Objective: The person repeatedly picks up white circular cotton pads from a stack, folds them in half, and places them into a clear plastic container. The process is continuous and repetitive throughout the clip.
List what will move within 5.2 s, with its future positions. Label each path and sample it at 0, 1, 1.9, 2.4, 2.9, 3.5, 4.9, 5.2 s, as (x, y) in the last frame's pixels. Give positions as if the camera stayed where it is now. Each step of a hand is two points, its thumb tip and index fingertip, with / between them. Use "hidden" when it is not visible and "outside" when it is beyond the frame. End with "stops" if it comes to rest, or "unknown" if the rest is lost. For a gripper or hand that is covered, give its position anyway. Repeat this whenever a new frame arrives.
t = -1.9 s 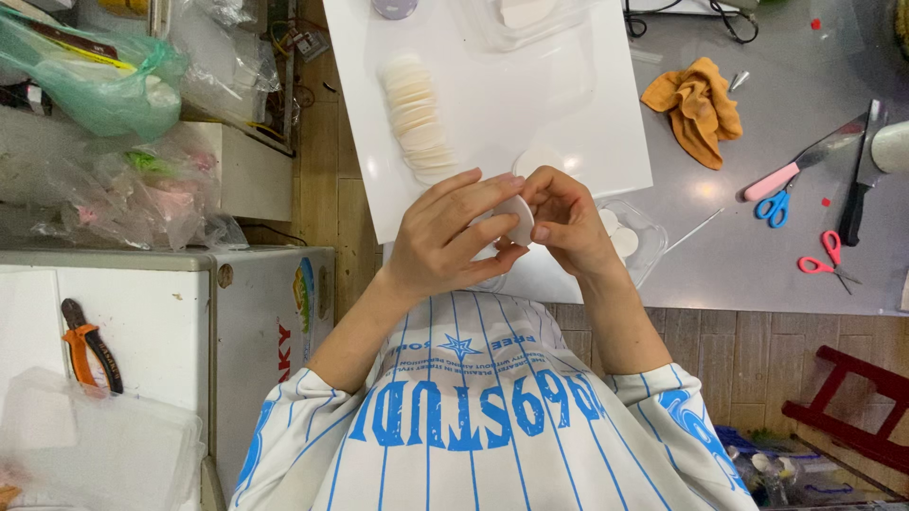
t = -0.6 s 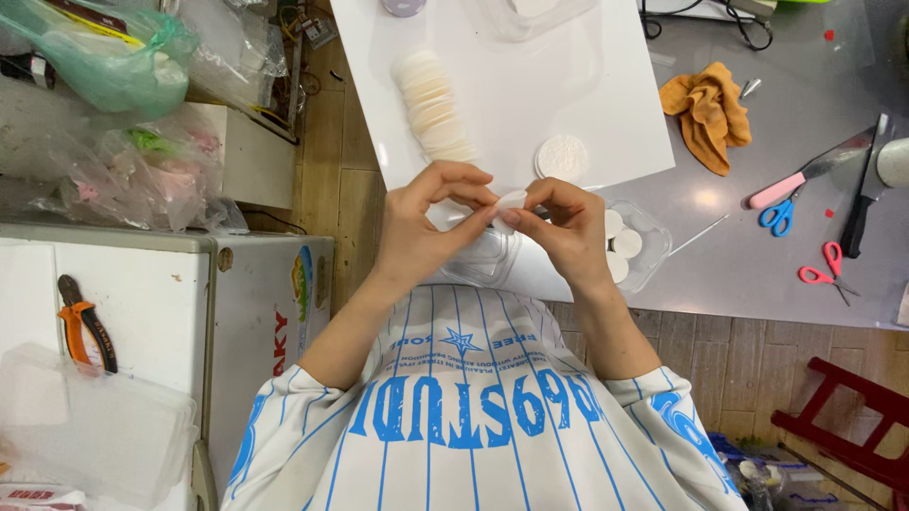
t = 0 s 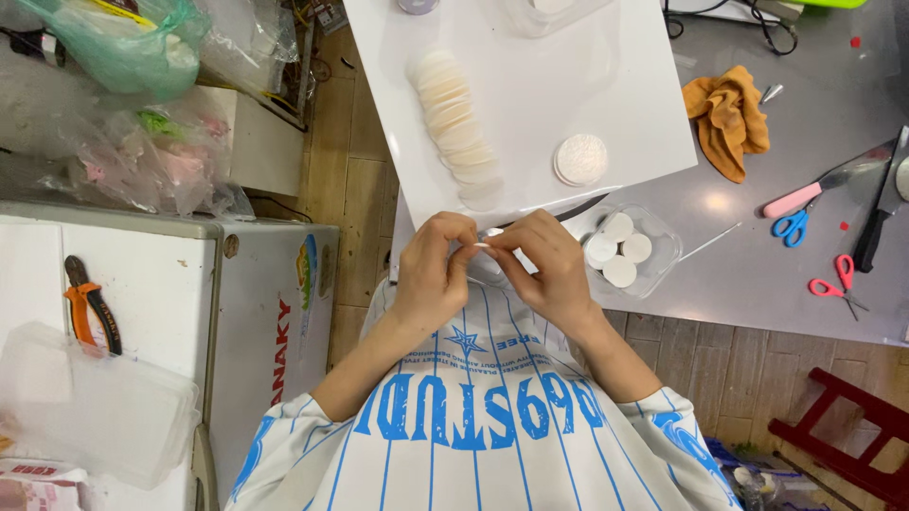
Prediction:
white round pad: (480, 246) (464, 213) (435, 126) (450, 148) stops
white round pad: (581, 159) (581, 159) (562, 171) (578, 166) (542, 229) (535, 224) (494, 218) (487, 214)
left hand: (472, 245)/(464, 236) (484, 221)/(455, 203) (465, 126)/(434, 104) (504, 217)/(476, 205) (551, 243)/(535, 232) (529, 245)/(522, 226) (495, 220)/(486, 206) (482, 204)/(461, 213)
right hand: (490, 250)/(493, 240) (504, 204)/(526, 195) (536, 197)/(584, 142) (556, 191)/(600, 162) (561, 242)/(554, 216) (552, 249)/(548, 204) (507, 220)/(516, 210) (501, 226)/(505, 208)

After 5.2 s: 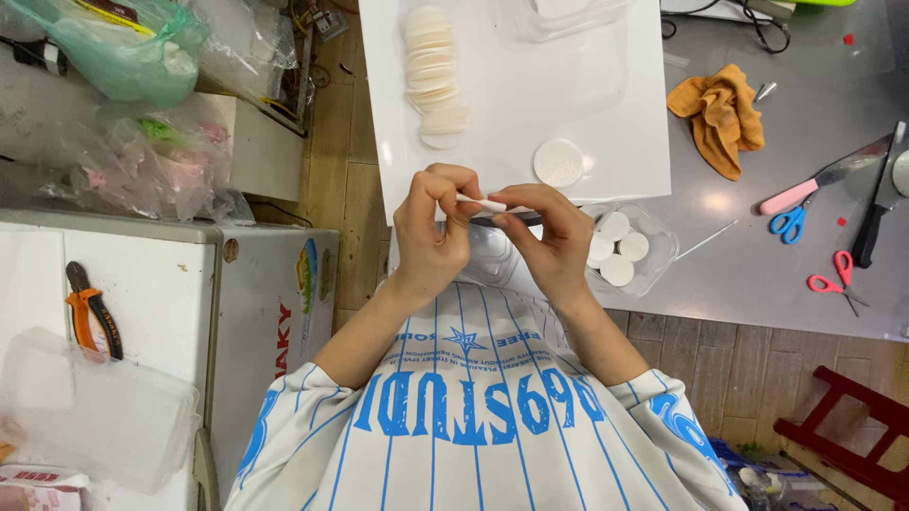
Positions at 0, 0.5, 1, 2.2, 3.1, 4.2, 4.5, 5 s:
white round pad: (483, 203) (487, 216) (491, 216) (484, 203) (451, 146) stops
white round pad: (558, 162) (558, 162) (558, 162) (558, 162) (558, 162) (554, 214) (548, 220) (541, 206)
left hand: (478, 194)/(457, 203) (482, 208)/(468, 214) (490, 219)/(459, 213) (478, 207)/(461, 191) (477, 202)/(451, 200) (552, 232)/(539, 219) (544, 236)/(531, 227) (522, 219)/(489, 180)
right hand: (497, 216)/(501, 198) (495, 223)/(500, 207) (507, 217)/(517, 209) (502, 202)/(508, 193) (557, 189)/(604, 123) (568, 235)/(559, 214) (558, 239)/(553, 217) (532, 231)/(539, 205)

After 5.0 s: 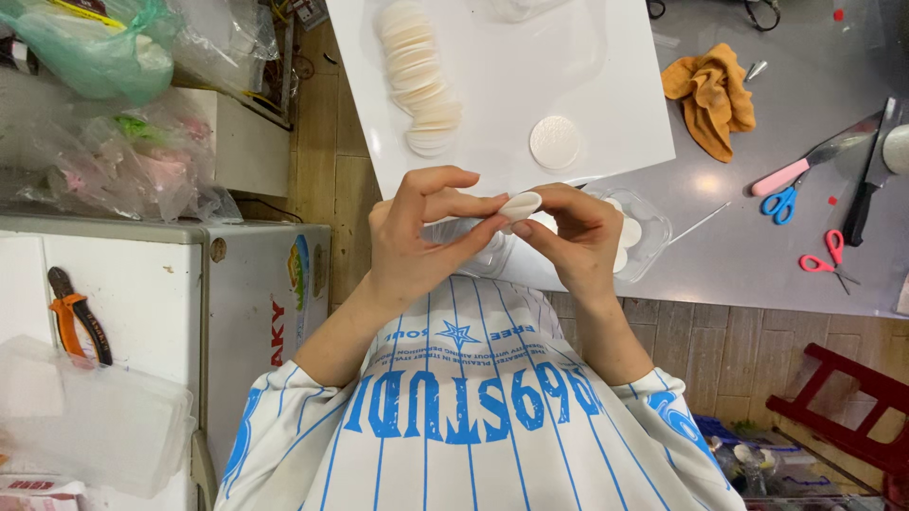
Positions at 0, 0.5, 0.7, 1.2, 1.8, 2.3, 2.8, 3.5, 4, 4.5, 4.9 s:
white round pad: (520, 206) (495, 209) (484, 215) (468, 212) (465, 215) (447, 214) (428, 168) (424, 153) stops
white round pad: (555, 141) (555, 141) (555, 141) (555, 141) (555, 141) (555, 141) (555, 141) (550, 150) (555, 144) (520, 201) (519, 222)
left hand: (505, 217)/(468, 178) (492, 225)/(484, 165) (485, 215)/(487, 200) (485, 218)/(463, 213) (468, 210)/(447, 209) (454, 214)/(422, 211) (451, 199)/(432, 193) (448, 184)/(430, 192) (508, 212)/(483, 198) (512, 219)/(503, 212) (518, 240)/(502, 230)
right hand: (517, 227)/(523, 201) (501, 222)/(508, 215) (487, 222)/(495, 207) (487, 215)/(495, 209) (477, 220)/(488, 209) (468, 218)/(476, 208) (457, 159)/(468, 153) (527, 185)/(571, 126) (553, 169)/(589, 134) (545, 216)/(537, 200) (541, 237)/(531, 208)

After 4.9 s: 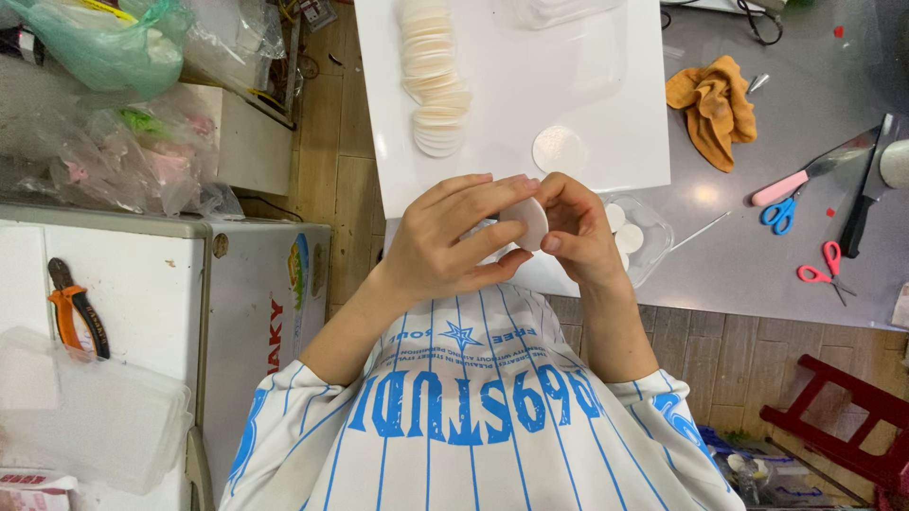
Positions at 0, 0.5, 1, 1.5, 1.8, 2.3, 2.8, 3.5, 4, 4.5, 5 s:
white round pad: (527, 224) (522, 212) (506, 203) (473, 217) (450, 225) (444, 204) (437, 177) (416, 102) stops
white round pad: (558, 149) (558, 149) (558, 149) (558, 149) (558, 149) (558, 149) (558, 149) (550, 150) (524, 174) (518, 198) (523, 217)
left hand: (525, 243)/(510, 233) (505, 228)/(496, 202) (491, 209)/(470, 178) (474, 204)/(457, 197) (462, 220)/(452, 209) (439, 193)/(433, 191) (459, 192)/(431, 171) (447, 175)/(407, 164) (506, 226)/(497, 188) (523, 225)/(507, 205) (523, 243)/(509, 230)
right hand: (547, 241)/(537, 212) (533, 239)/(528, 199) (505, 212)/(509, 203) (480, 225)/(482, 211) (472, 227)/(474, 216) (472, 204)/(473, 197) (468, 160)/(490, 140) (536, 175)/(573, 129) (543, 193)/(542, 180) (547, 208)/(534, 193) (530, 238)/(531, 214)

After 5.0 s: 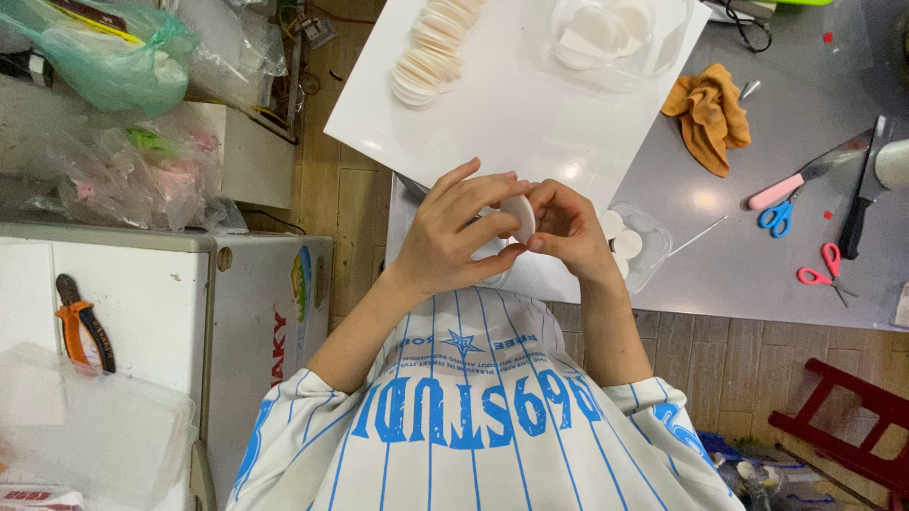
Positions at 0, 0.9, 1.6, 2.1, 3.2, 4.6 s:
white round pad: (518, 217) (511, 231) (514, 228) (501, 206) (446, 215) (445, 174)
left hand: (521, 245)/(506, 232) (518, 258)/(500, 243) (517, 252)/(503, 241) (494, 229)/(486, 209) (454, 210)/(423, 207) (458, 193)/(412, 167)
right hand: (528, 240)/(529, 217) (530, 251)/(521, 217) (527, 251)/(526, 214) (519, 237)/(515, 195) (459, 222)/(466, 213) (468, 158)/(497, 151)

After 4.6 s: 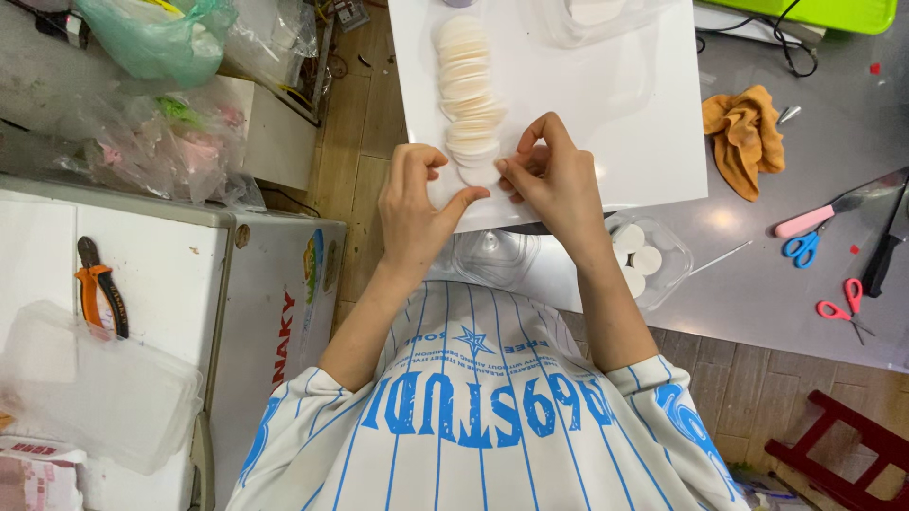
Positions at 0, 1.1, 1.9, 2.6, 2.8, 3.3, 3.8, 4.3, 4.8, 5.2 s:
stack of white round pads: hidden hidden (640, 232) (643, 235) (653, 234) (675, 179) (632, 157) stops
white round pad: hidden hidden hidden hidden hidden hidden hidden (624, 154) (631, 154) (571, 217)
left hand: (485, 190)/(442, 161) (438, 78)/(412, 27) (498, 229)/(479, 187) (511, 244)/(506, 218) (510, 244)/(505, 220) (508, 251)/(507, 229) (501, 253)/(500, 235) (523, 247)/(524, 232) (521, 244)/(520, 227) (559, 237)/(564, 230)
right hand: (499, 156)/(529, 151) (551, 82)/(525, 25) (634, 242)/(649, 237) (617, 227)/(645, 226) (630, 230)/(657, 231) (648, 199)/(697, 171) (612, 177)/(654, 136) (603, 177)/(647, 135) (622, 182)/(665, 151) (581, 247)/(578, 215)

